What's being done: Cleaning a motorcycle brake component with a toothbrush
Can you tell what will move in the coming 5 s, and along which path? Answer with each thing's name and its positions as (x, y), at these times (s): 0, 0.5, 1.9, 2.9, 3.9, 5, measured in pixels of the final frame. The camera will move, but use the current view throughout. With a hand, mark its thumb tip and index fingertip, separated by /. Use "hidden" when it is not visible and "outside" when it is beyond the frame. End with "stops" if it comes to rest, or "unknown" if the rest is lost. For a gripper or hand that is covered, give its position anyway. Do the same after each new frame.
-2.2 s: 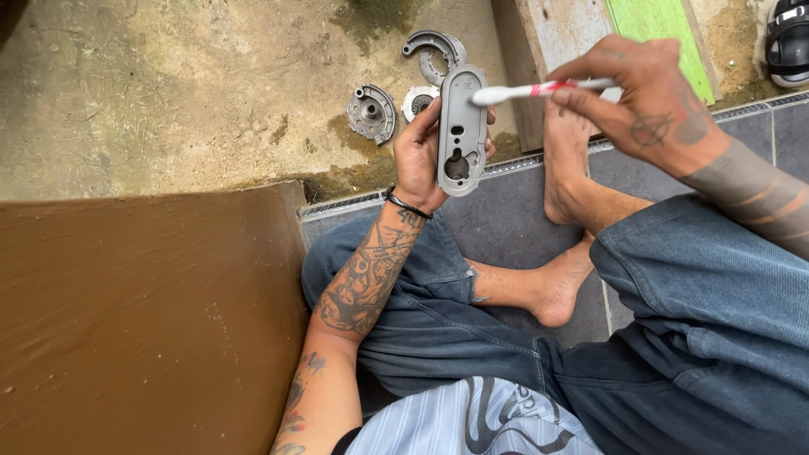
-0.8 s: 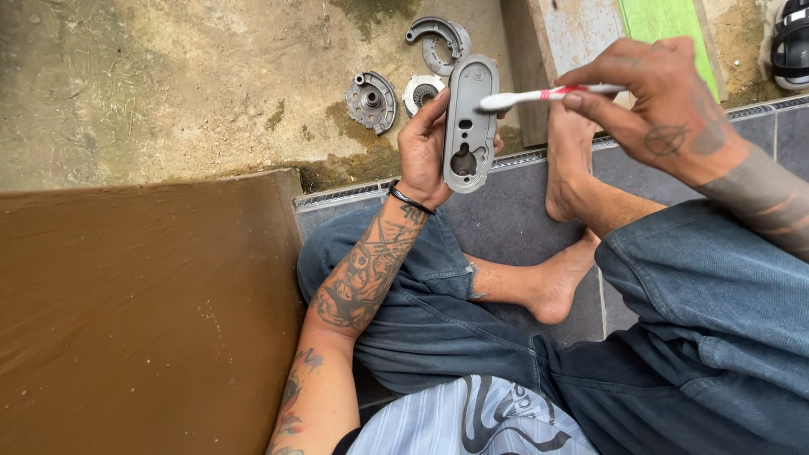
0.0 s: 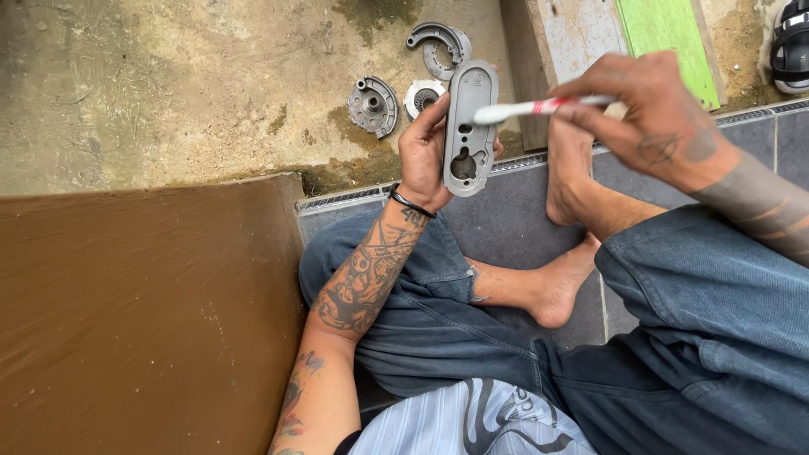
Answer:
white and red toothbrush: (545, 107) (535, 127) (524, 135) (542, 98) (524, 136) (521, 131)
right hand: (559, 110)/(548, 102) (552, 131)/(537, 121) (542, 144)/(524, 130) (555, 102)/(547, 94) (539, 141)/(522, 128) (539, 139)/(521, 123)

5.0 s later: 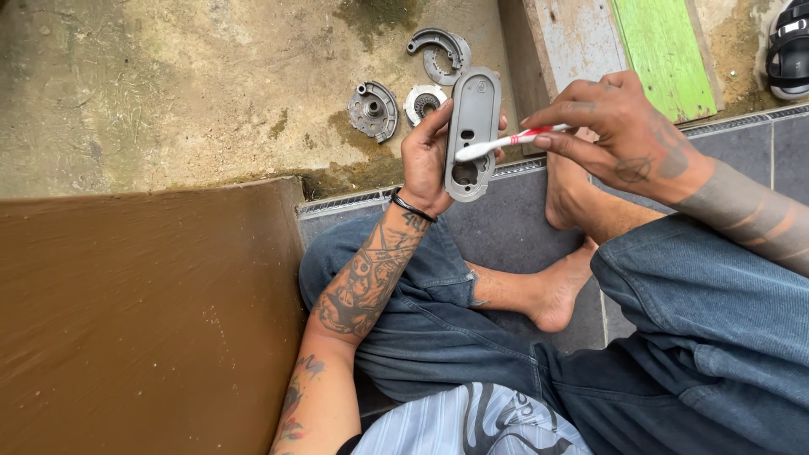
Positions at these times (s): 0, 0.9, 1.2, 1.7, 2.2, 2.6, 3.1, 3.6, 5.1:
white and red toothbrush: (522, 136) (525, 127) (529, 120) (521, 134) (525, 126) (537, 103) (545, 97) (557, 82) (555, 100)
left hand: (449, 104)/(492, 96) (447, 104)/(489, 97) (447, 104)/(493, 102) (448, 104)/(493, 96) (449, 104)/(493, 101) (448, 102)/(492, 101) (452, 105)/(492, 107) (457, 106)/(491, 102) (471, 106)/(477, 78)
right hand: (540, 145)/(522, 129) (542, 139)/(527, 120) (545, 129)/(533, 115) (536, 145)/(528, 128) (539, 126)/(532, 118) (552, 111)/(548, 98) (557, 102)/(556, 90) (567, 85)/(571, 74) (568, 112)/(574, 111)

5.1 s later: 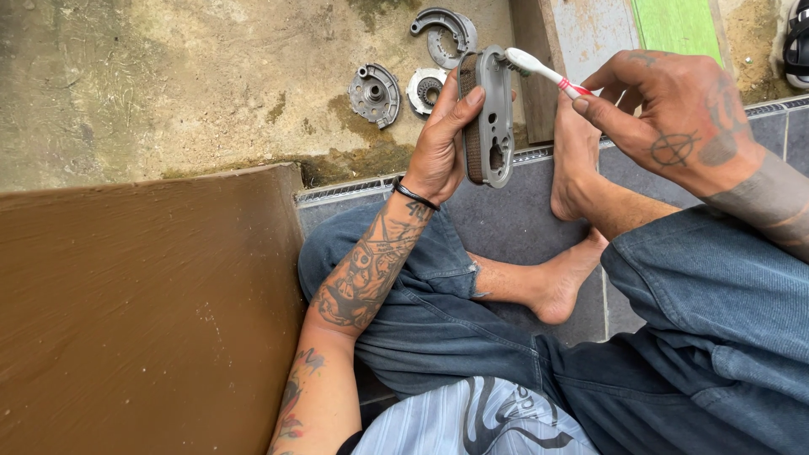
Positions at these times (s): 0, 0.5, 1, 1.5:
white and red toothbrush: (569, 87) (567, 95) (565, 102) (562, 116)
left hand: (479, 93)/(486, 62) (479, 92)/(482, 61) (481, 92)/(482, 63) (470, 87)/(466, 52)
right hand: (583, 100)/(589, 99) (574, 109)/(592, 111) (573, 116)/(597, 124) (570, 126)/(590, 133)

